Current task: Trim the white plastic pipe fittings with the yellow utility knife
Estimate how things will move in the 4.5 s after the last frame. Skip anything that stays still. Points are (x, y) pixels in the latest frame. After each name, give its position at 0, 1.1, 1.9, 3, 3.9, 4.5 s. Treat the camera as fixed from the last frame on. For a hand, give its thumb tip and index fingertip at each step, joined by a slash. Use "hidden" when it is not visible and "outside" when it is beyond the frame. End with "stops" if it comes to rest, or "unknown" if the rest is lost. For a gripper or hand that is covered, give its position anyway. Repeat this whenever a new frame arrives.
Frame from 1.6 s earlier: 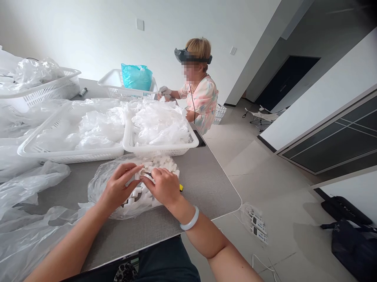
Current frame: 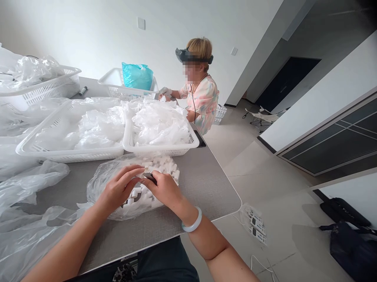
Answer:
yellow and black utility knife: (157, 181) (156, 205) (152, 211) (157, 199) (151, 180) (162, 196)
white plastic elbow pipe fitting: (141, 175) (139, 177) (139, 174) (131, 167) (137, 171) (136, 171)
left hand: (136, 176)/(145, 172) (132, 176)/(145, 170) (130, 175)/(144, 169) (139, 170)/(137, 164) (138, 172)/(140, 169) (138, 173)/(140, 170)
right hand: (137, 181)/(150, 187) (130, 190)/(138, 194) (126, 186)/(136, 194) (143, 176)/(145, 185) (146, 176)/(154, 184) (145, 176)/(151, 185)

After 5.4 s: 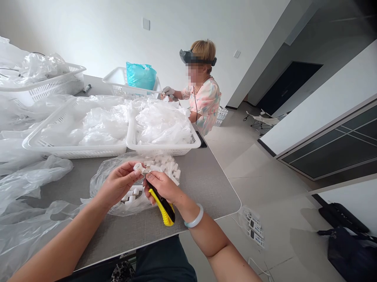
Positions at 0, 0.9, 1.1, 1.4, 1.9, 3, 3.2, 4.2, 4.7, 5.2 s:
yellow and black utility knife: (160, 201) (158, 204) (157, 205) (157, 203) (157, 204) (157, 204) (157, 204) (156, 205) stops
left hand: (141, 171)/(142, 167) (137, 166)/(141, 165) (138, 166)/(141, 166) (138, 167)/(140, 165) (138, 167)/(141, 164) (138, 168)/(142, 164) (137, 167)/(140, 164) (140, 170)/(143, 161) stops

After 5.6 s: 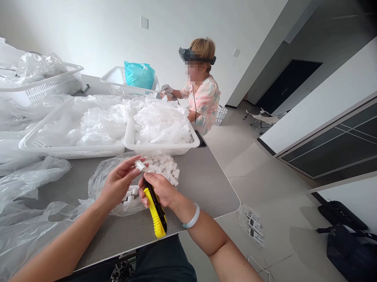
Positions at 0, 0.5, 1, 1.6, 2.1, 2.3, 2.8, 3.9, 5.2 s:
yellow and black utility knife: (154, 208) (155, 208) (154, 208) (155, 210) (159, 207) (161, 205) (161, 191) (158, 177) (155, 175)
left hand: (141, 170)/(142, 158) (142, 172)/(143, 159) (140, 170)/(144, 165) (138, 170)/(142, 170) (138, 171)/(139, 173) (138, 171)/(138, 172) (141, 170)/(138, 163) (146, 177)/(146, 164) unknown
right hand: (140, 167)/(140, 183) (141, 167)/(141, 184) (141, 168)/(140, 184) (140, 168)/(139, 185) (141, 172)/(140, 183) (143, 171)/(143, 181) (152, 169)/(153, 174) (147, 174)/(154, 178) (143, 175)/(152, 182)

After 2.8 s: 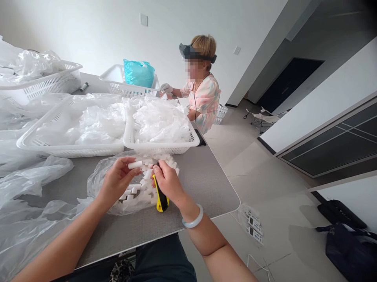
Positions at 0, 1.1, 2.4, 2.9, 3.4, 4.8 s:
yellow and black utility knife: (160, 190) (157, 176) (155, 174) (153, 175) (155, 176) (158, 202)
left hand: (140, 169)/(137, 162) (145, 175)/(145, 163) unknown
right hand: (152, 167)/(152, 173) (146, 173)/(154, 177) (142, 174)/(152, 181) (142, 175)/(150, 181) (140, 174)/(151, 179) (140, 171)/(145, 185)

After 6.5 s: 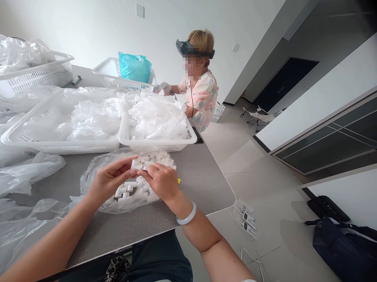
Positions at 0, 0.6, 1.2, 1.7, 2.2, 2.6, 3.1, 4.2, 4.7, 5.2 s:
yellow and black utility knife: (162, 175) (162, 175) (161, 176) (162, 175) (161, 176) (154, 171) (153, 171) (159, 178) (161, 189) (155, 174)
left hand: (137, 171)/(139, 160) (135, 169)/(139, 161) (138, 172)/(144, 162) (135, 170)/(137, 161) (131, 165)/(134, 156) (135, 171)/(136, 166) (136, 173)/(136, 166) (135, 170)/(136, 162) (137, 171)/(137, 169) (136, 169)/(136, 162)
right hand: (133, 174)/(148, 177) (135, 171)/(148, 176) (137, 170)/(148, 177) (136, 170)/(150, 175) (134, 173)/(149, 175) (138, 170)/(149, 176) (139, 170)/(149, 176) (135, 173)/(147, 177) (139, 165)/(149, 180) (138, 171)/(149, 178)

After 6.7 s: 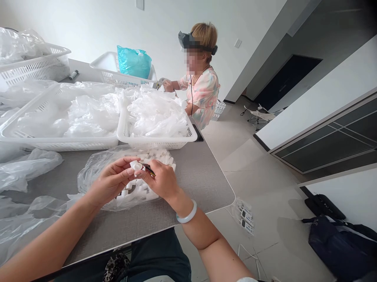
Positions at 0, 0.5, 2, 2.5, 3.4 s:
yellow and black utility knife: (152, 172) (151, 173) (151, 171) (162, 174) (151, 172)
left hand: (134, 169)/(138, 161) (134, 168)/(136, 158) (133, 169)/(134, 171) (133, 169)/(134, 171) (137, 168)/(139, 162)

